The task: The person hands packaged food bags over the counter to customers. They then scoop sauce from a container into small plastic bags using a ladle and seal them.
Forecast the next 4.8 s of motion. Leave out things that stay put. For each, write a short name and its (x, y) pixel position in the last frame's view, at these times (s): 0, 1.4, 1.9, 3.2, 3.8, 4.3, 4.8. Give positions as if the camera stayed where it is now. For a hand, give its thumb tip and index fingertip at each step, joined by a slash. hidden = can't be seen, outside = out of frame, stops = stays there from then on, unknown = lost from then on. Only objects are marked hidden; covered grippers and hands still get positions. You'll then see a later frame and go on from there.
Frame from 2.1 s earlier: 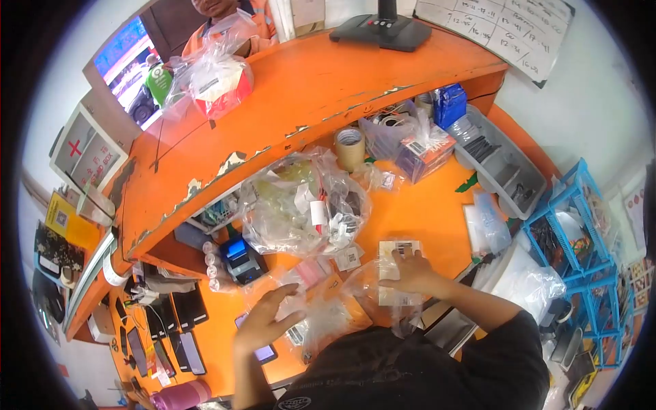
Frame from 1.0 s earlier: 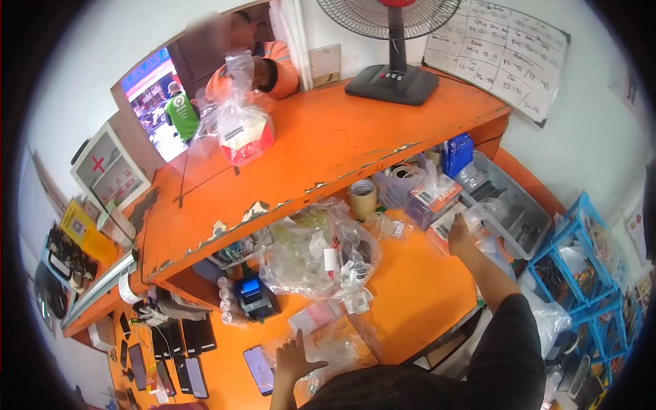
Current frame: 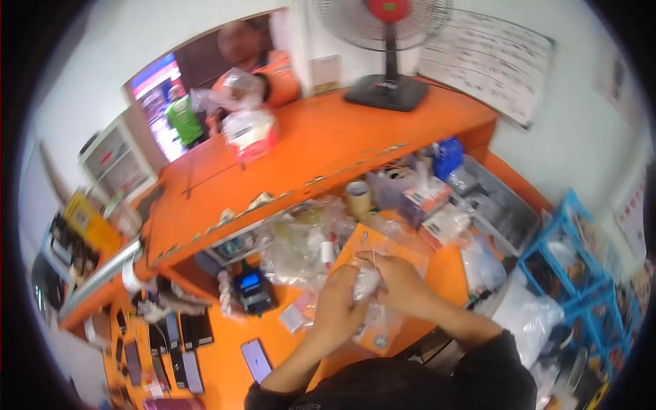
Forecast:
orange packet in clear plastic wrap: (375, 282) (435, 208) (434, 199) stops
white printed paper slip: (353, 295) (353, 295) (353, 295) (352, 226) (309, 242) (311, 229) (311, 229)
left hand: (367, 301)/(361, 277) (304, 325)/(284, 304) (321, 323)/(302, 300) (319, 339)/(300, 324) stops
right hand: (374, 294)/(365, 254) (440, 198)/(452, 174) (377, 276)/(378, 271) (347, 223)/(349, 225) (309, 248)/(306, 239) (380, 235)/(382, 225) (378, 220)/(387, 211)

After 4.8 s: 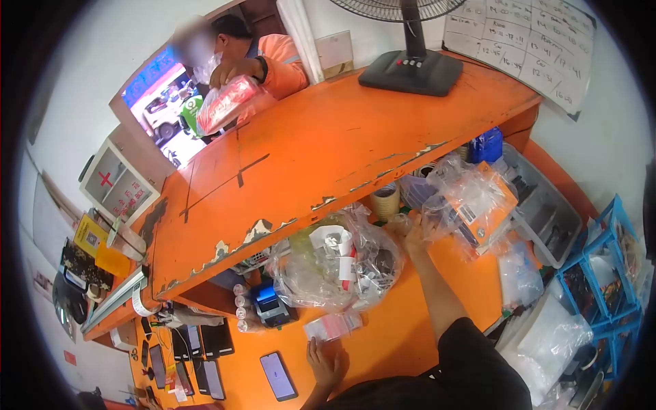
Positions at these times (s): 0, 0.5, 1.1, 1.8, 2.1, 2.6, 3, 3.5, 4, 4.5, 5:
small clear plastic wrapper: (406, 222) (420, 234) (346, 216) (341, 243) (347, 244) hidden hidden hidden hidden hidden hidden
left hand: (339, 356)/(319, 342) (339, 356)/(317, 342) (339, 356)/(319, 343) (339, 354)/(322, 341) (339, 354)/(322, 342) (339, 356)/(323, 342) (339, 361)/(322, 346) outside outside outside outside
right hand: (406, 223)/(417, 212) (417, 244)/(428, 235) (327, 234)/(333, 212) (333, 274)/(337, 263) (338, 277)/(341, 269) (317, 355)/(322, 347) (269, 397)/(266, 392) (277, 405)/(286, 406) outside outside outside

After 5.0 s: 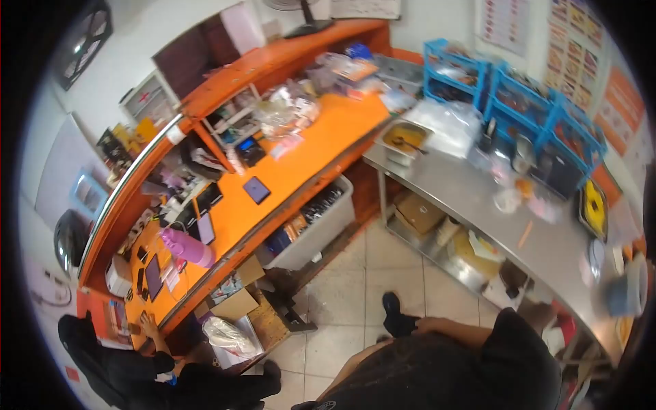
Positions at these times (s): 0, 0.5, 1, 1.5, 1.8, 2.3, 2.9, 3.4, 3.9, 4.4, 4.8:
crumpled translucent plastic bag: (506, 200) (506, 200) (506, 200) (501, 191) (498, 156) (503, 146) stops
square steel sauce pan: (404, 139) (404, 139) (404, 139) (404, 139) (404, 139) (404, 139) (408, 154) (426, 141) stops
small clear zip bag: hidden hidden hidden hidden hidden (494, 166) (490, 164) (421, 135) (416, 137) (414, 131) (409, 133)
left hand: (396, 352)/(404, 356) (416, 323)/(419, 332) (443, 255)/(442, 263) (398, 208)/(398, 216) (359, 148)/(355, 150) (360, 143)/(359, 145) (383, 150)/(383, 149) (414, 132)/(417, 132) (412, 139)/(413, 129) (404, 120)/(404, 124) (398, 124)/(398, 127)
right hand: (410, 336)/(417, 329) (424, 327)/(426, 322) (514, 216)/(519, 208) (495, 202)/(497, 199) (497, 164)/(498, 161) (489, 166)/(493, 160) (486, 160)/(487, 161) (428, 138)/(428, 135) (422, 136)/(423, 138) (421, 140)/(423, 139) (419, 132)/(419, 137)

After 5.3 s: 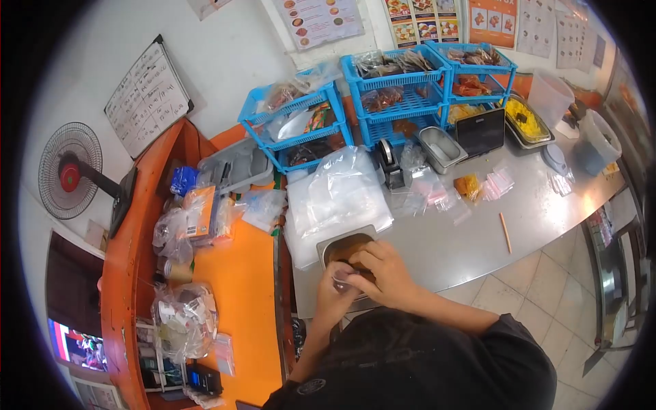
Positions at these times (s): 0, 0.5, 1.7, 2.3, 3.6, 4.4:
black ladle: hidden hidden (362, 280) (378, 264) (372, 249) (376, 257)
small clear zip bag: (343, 281) (344, 276) (325, 304) (306, 278) stops
left hand: (360, 287)/(352, 273) (356, 278)/(335, 262) (325, 293)/(320, 282) (323, 285)/(296, 273) (319, 278)/(294, 261) (319, 276)/(298, 260)
right hand: (349, 281)/(352, 271) (353, 285)/(355, 282) (391, 268)/(389, 266) (406, 260)/(406, 257) (405, 251)/(405, 244) (404, 257)/(403, 253)

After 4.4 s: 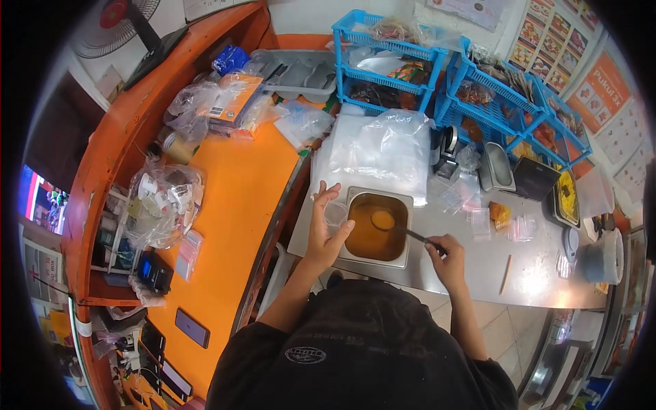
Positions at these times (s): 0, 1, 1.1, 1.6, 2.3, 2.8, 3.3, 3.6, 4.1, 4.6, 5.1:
black ladle: (408, 232) (416, 210) (412, 211) (408, 215) (409, 213) (402, 220) (412, 217) (420, 245) stops
small clear zip bag: (335, 214) (368, 209) (371, 208) (374, 212) (375, 211) (372, 212) (358, 214) (368, 221) (381, 226) (379, 234) (376, 244)
left hand: (351, 222)/(338, 195) (378, 216)/(367, 193) (382, 215)/(367, 190) (381, 217)/(365, 191) (383, 217)/(366, 196) (382, 217)/(366, 194) (368, 219)/(356, 200) (378, 226)/(367, 207) (373, 222)/(371, 210) (365, 217)/(368, 212) (381, 231)/(381, 230)
right hand: (430, 245)/(431, 241) (449, 233)/(449, 221) (446, 232)/(446, 221) (441, 234)/(443, 224) (445, 232)/(447, 225) (440, 233)/(443, 228) (435, 236)/(437, 231) (387, 238)/(388, 224) (395, 224)/(395, 216) (398, 226)/(397, 225) (392, 236)/(395, 230)

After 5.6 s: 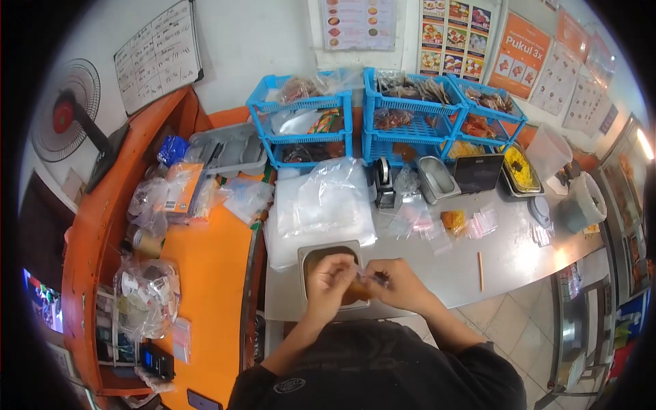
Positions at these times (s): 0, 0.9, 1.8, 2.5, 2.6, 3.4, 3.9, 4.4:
small clear zip bag: (358, 285) (453, 222) stops
small clear zip bag: hidden (408, 222) (347, 246) (371, 271) (373, 271) (354, 268) (332, 269) (314, 272)
left hand: (342, 269)/(341, 260) (289, 273)/(292, 267) (342, 252)/(348, 245) (367, 261)/(359, 254) (367, 267)/(361, 259) (335, 280)/(331, 268) (338, 279)/(321, 249) (328, 279)/(303, 257)
right hand: (371, 277)/(376, 275) (402, 225)/(405, 223) (358, 274)/(360, 260) (389, 282)/(393, 284) (382, 288)/(386, 289) (365, 281)/(369, 280) (347, 294)/(348, 286) (368, 269)/(370, 255)

